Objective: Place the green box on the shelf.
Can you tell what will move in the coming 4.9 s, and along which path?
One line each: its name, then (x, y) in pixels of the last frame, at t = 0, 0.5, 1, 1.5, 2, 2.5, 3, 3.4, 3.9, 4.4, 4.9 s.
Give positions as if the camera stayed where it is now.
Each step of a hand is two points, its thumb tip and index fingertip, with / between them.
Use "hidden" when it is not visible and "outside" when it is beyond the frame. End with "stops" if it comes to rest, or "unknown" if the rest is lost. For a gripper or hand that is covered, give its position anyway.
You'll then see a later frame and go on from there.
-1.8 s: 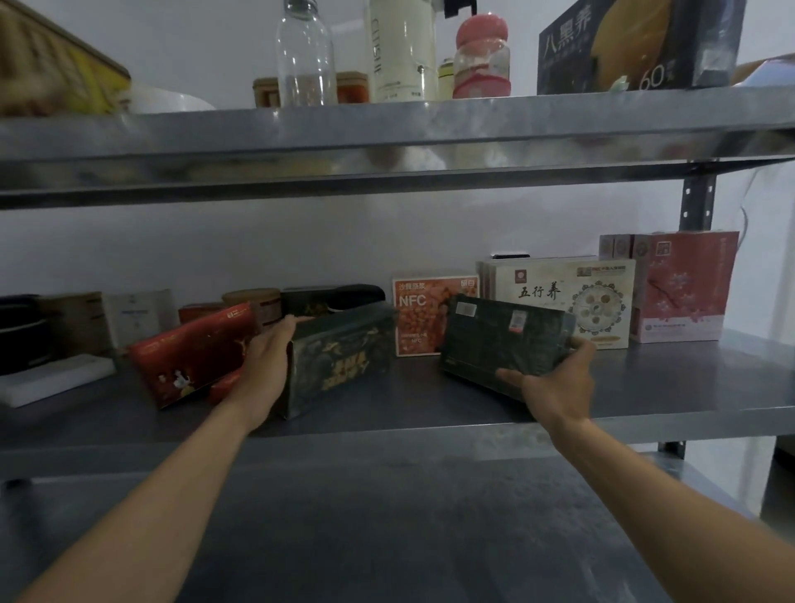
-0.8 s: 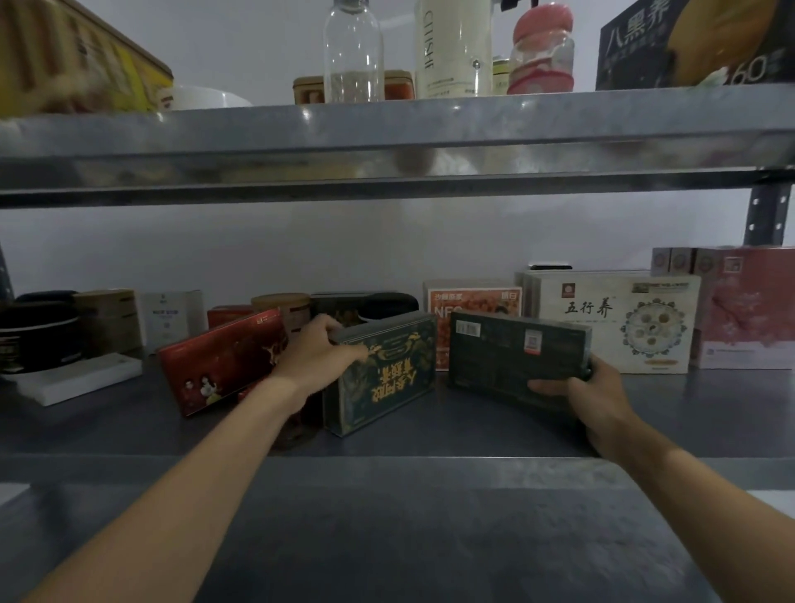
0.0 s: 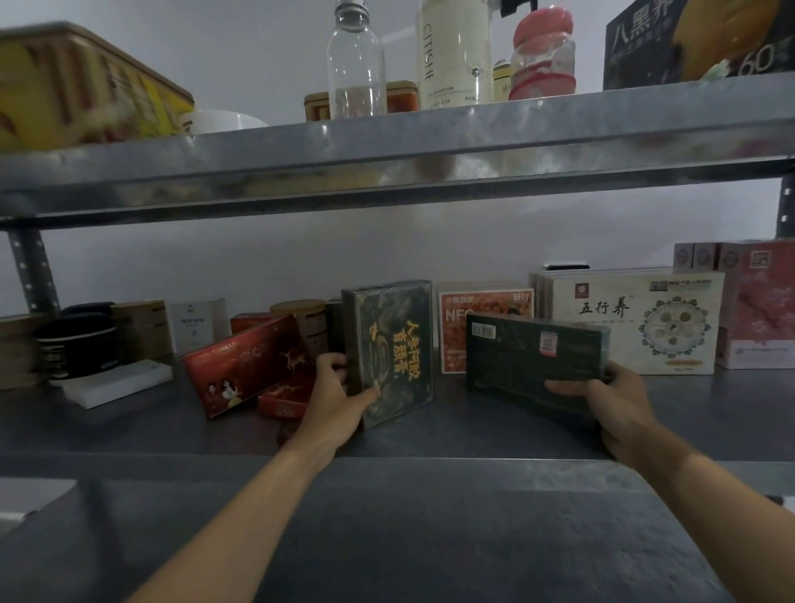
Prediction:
green box with gold lettering: (390, 352) (400, 354) (387, 356) (418, 366) (422, 370) (389, 380) (389, 380) (389, 380) (389, 380) (389, 380) (425, 324)
green box with gold lettering: (537, 362) (534, 362) (535, 365) (549, 359) (545, 333) (492, 357) (477, 361) (503, 370) (475, 388) (444, 379) (442, 375)
left hand: (378, 384)/(354, 359) (394, 296)/(378, 275) (350, 372)/(322, 337) (381, 392)/(363, 368) (379, 375)/(366, 354) (473, 372)/(448, 322) (443, 378)/(407, 360) (501, 391)/(471, 347) (482, 414)/(455, 359) (403, 398)/(344, 337) (416, 408)/(380, 334)
right hand: (550, 386)/(561, 356) (549, 384)/(564, 356) (546, 384)/(566, 357) (565, 359)/(593, 352) (545, 343)/(575, 302) (498, 365)/(539, 287) (527, 361)/(540, 350) (541, 333)/(559, 324) (503, 372)/(494, 366) (465, 380)/(511, 339) (470, 372)/(481, 331)

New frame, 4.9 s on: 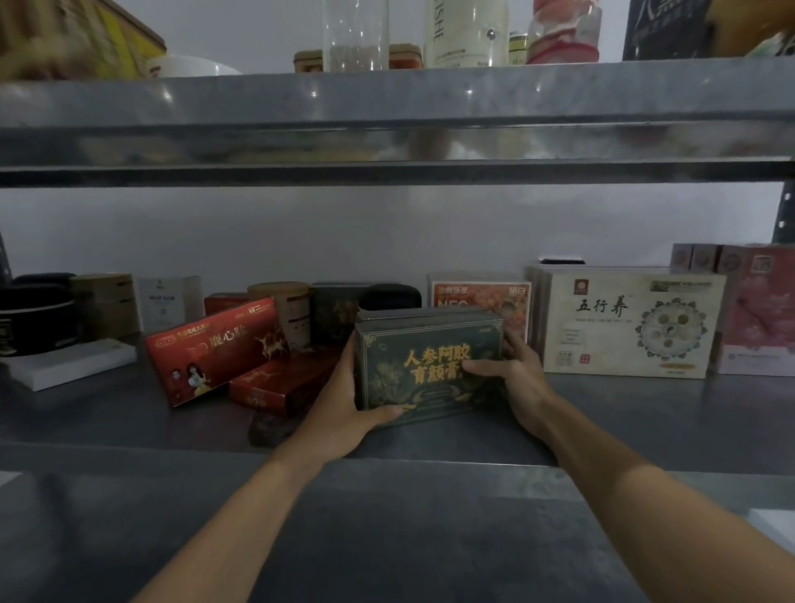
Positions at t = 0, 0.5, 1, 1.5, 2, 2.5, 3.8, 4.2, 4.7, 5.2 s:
green box with gold lettering: (425, 318) (566, 320) (594, 319) (520, 347) stops
green box with gold lettering: (432, 370) (548, 372) (578, 369) (575, 376) stops
black jar with white band: (390, 298) (390, 298) (390, 298) (390, 298) (387, 321) (385, 318) (184, 338) (160, 339) stops
tan can with gold lid: (284, 311) (284, 311) (284, 311) (284, 311) (284, 311) (284, 311) (284, 311) (276, 315) (280, 322) (248, 322)
left hand: (404, 406)/(367, 324) (520, 408)/(484, 329) (535, 392)/(520, 347) (409, 374)/(406, 363) (409, 338)/(369, 296) (412, 336)/(378, 291) (224, 344)/(152, 296) (279, 313)/(258, 270) (294, 315)/(271, 284) (269, 308)/(234, 266)
right hand: (463, 369)/(475, 324) (589, 374)/(605, 339) (625, 359)/(688, 333) (453, 421)/(453, 414) (425, 414)/(432, 395) (410, 383)/(427, 390) (356, 377)/(376, 382) (344, 374)/(362, 375) (346, 365)/(361, 368) (344, 365)/(359, 367)

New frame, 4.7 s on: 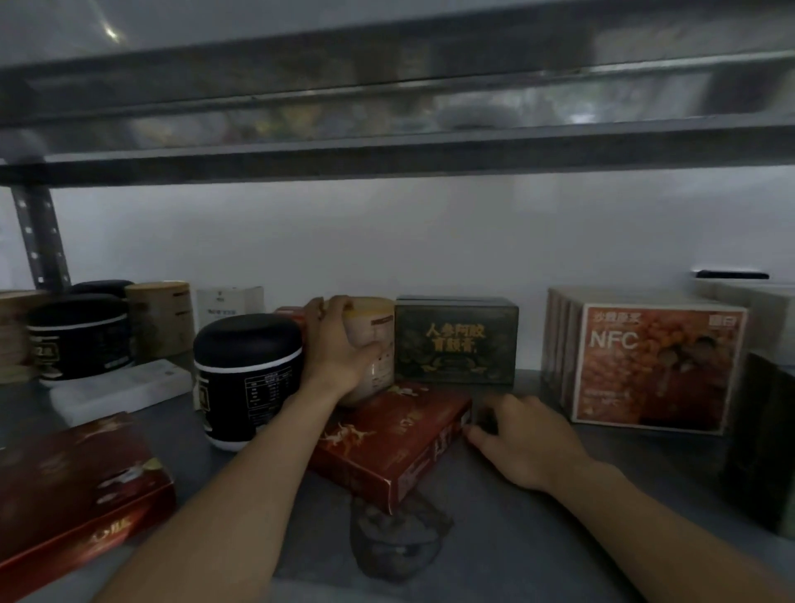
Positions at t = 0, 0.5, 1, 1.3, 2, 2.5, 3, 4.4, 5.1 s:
green box with gold lettering: (749, 416) (749, 416) (749, 416) (749, 416) (749, 416) (749, 416) (749, 416) (538, 339) (468, 323)
green box with gold lettering: (776, 454) (776, 454) (776, 454) (776, 454) (776, 454) (776, 454) (776, 454) (518, 400) (468, 381)
red box with deer design: (391, 441) (391, 441) (389, 444) (341, 434) (320, 443) (319, 422) stops
tan can with gold lid: (363, 348) (329, 351) (314, 345) stops
left hand: (382, 341)/(354, 300) (356, 333)/(314, 277) (424, 444)/(422, 391) (353, 445)/(370, 396) (409, 459)/(420, 426) (512, 484)/(514, 434) (757, 519)/(688, 402) (521, 456)/(487, 383) (424, 399)/(411, 360)
right hand: (460, 418)/(477, 420) (458, 417)/(478, 421) (462, 431)/(475, 426) (463, 434)/(475, 428) (494, 458)/(503, 442) (596, 491)/(600, 440) outside (586, 469)/(619, 369) (490, 419)/(531, 356)

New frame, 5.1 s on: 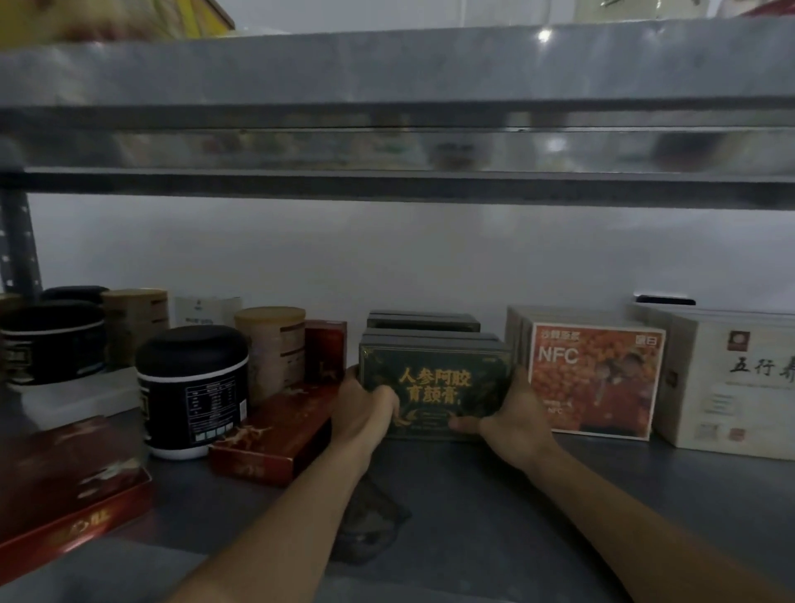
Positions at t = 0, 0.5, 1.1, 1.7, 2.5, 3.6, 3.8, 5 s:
green box with gold lettering: (435, 392) (435, 378) (433, 373) (424, 374) (425, 374) (434, 376) stops
left hand: (391, 406)/(380, 370) (403, 357)/(375, 337) (388, 317)/(367, 317) (369, 308)/(383, 313) (381, 319)/(388, 332) (380, 318)/(386, 323) (379, 318)/(384, 329) (385, 319)/(377, 324)
right hand: (450, 425)/(488, 368) (439, 410)/(476, 356) (431, 401)/(464, 342) (477, 328)/(469, 336) (495, 327)/(457, 333) (501, 323)/(459, 335) (506, 319)/(463, 337) (488, 335)/(469, 352)

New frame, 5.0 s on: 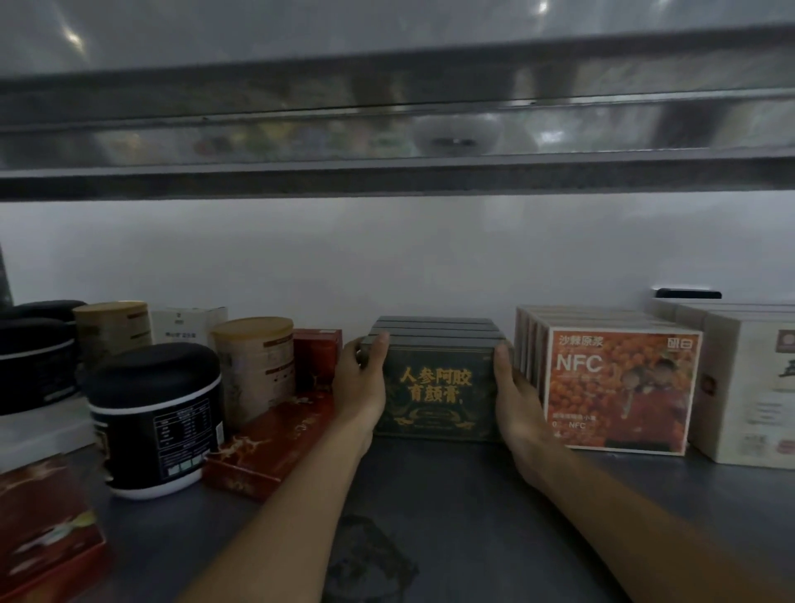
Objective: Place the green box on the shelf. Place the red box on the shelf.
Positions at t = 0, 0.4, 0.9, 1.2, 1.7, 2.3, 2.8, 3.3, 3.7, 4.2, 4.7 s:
red box with deer design: (271, 445) (271, 445) (305, 436) (307, 443) (333, 408) (361, 421) (351, 423) (334, 420) (321, 420) stops
black jar with white band: (157, 419) (157, 419) (157, 419) (157, 419) (157, 419) (157, 419) (113, 422) (66, 429) (34, 427) stops
tan can with gold lid: (255, 367) (255, 367) (255, 367) (255, 367) (255, 367) (237, 354) (237, 367) (207, 369) (207, 371) (222, 376) (223, 335)
left hand: (382, 329)/(374, 333) (352, 391)/(342, 372) (327, 459)/(313, 422) (289, 442)/(286, 412) (300, 433)/(275, 392) (280, 378)/(300, 317) (254, 372)/(266, 318) (227, 376)/(233, 322) (233, 370)/(209, 321) (253, 363)/(204, 322) (253, 321)/(200, 288)
right hand: (498, 343)/(477, 360) (478, 403)/(488, 398) (328, 431)/(349, 442) (314, 427)/(332, 423) (361, 396)/(376, 361) (384, 399)/(408, 366) (373, 407)/(397, 370) (357, 405)/(381, 370) (339, 403)/(364, 373) (349, 406)/(369, 379) (343, 397)/(369, 369)

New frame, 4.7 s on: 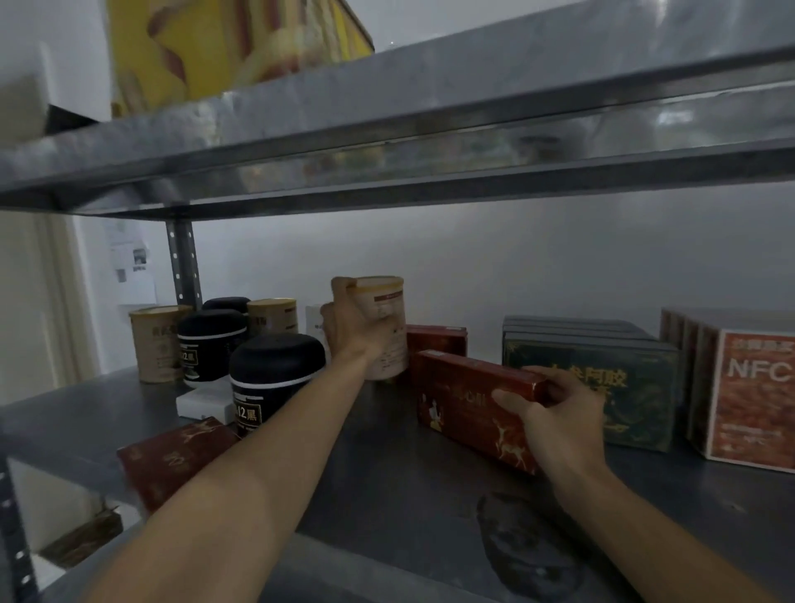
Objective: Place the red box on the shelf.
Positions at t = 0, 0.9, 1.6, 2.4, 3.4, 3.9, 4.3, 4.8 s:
red box with deer design: (174, 460) (174, 460) (174, 460) (189, 499) (281, 512) (362, 450) (397, 438) (418, 430)
red box with deer design: (478, 409) (404, 393) (394, 388) (405, 424) (448, 432) (464, 419) (474, 408) (449, 375)
tan can with gold lid: (376, 327) (285, 305) (256, 335) (257, 328) stops
left hand: (401, 316)/(360, 286) (307, 303)/(274, 269) (269, 337)/(241, 296) (202, 455)/(128, 462) (279, 471)/(287, 403) (350, 415)/(366, 372) (378, 408)/(394, 372) (413, 438)/(359, 350)
right hand: (493, 387)/(515, 363) (421, 380)/(437, 359) (405, 384)/(422, 361) (410, 421)/(436, 398) (476, 413)/(496, 404) (501, 402)/(499, 380) (482, 396)/(485, 378) (448, 432)/(487, 383)

